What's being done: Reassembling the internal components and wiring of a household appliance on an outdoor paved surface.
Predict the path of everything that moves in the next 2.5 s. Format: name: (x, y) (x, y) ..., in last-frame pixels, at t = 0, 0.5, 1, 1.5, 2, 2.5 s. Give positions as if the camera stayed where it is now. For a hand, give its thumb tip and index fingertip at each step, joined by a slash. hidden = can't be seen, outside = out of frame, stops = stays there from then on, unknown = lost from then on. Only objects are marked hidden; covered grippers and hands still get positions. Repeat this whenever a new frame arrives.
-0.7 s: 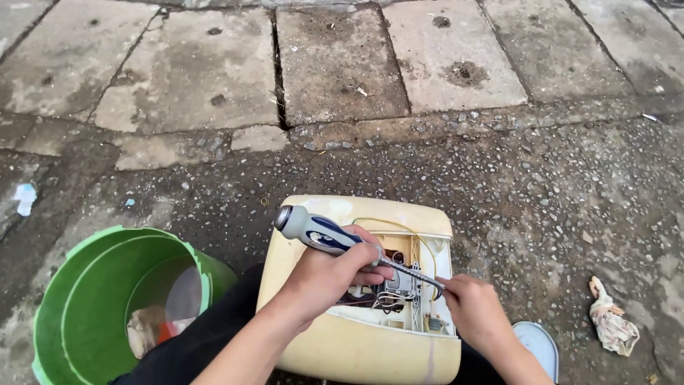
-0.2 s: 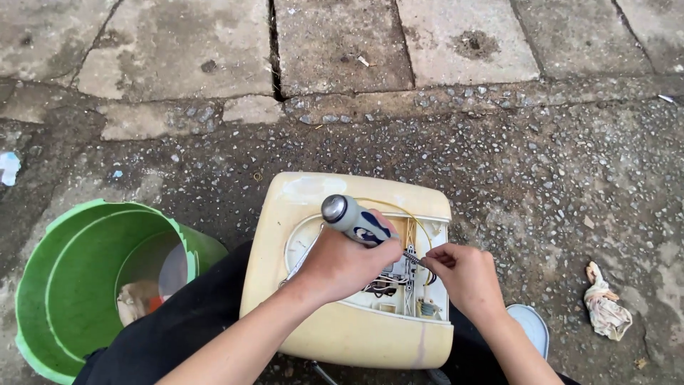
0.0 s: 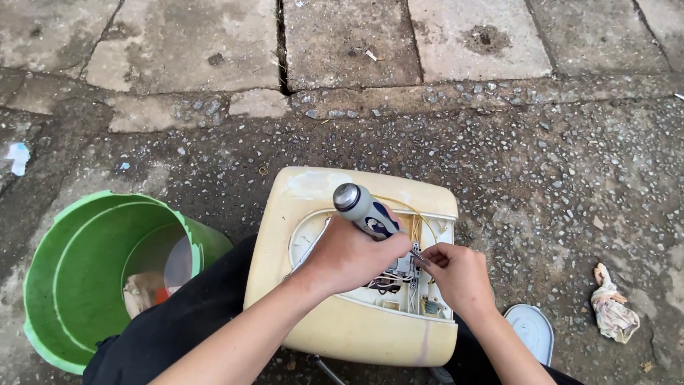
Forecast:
grey and blue screwdriver: (378, 222) (369, 220) (365, 215) (370, 220) stops
left hand: (399, 239)/(389, 246) (392, 236)/(377, 245) (390, 232)/(371, 239) (392, 238)/(378, 247) (394, 240)/(378, 251) (390, 241)/(374, 251)
right hand: (416, 262)/(423, 263) (422, 266)/(418, 264) (449, 267)/(448, 266) (479, 264)/(478, 263) (430, 275)/(439, 273) (442, 275)/(443, 276)

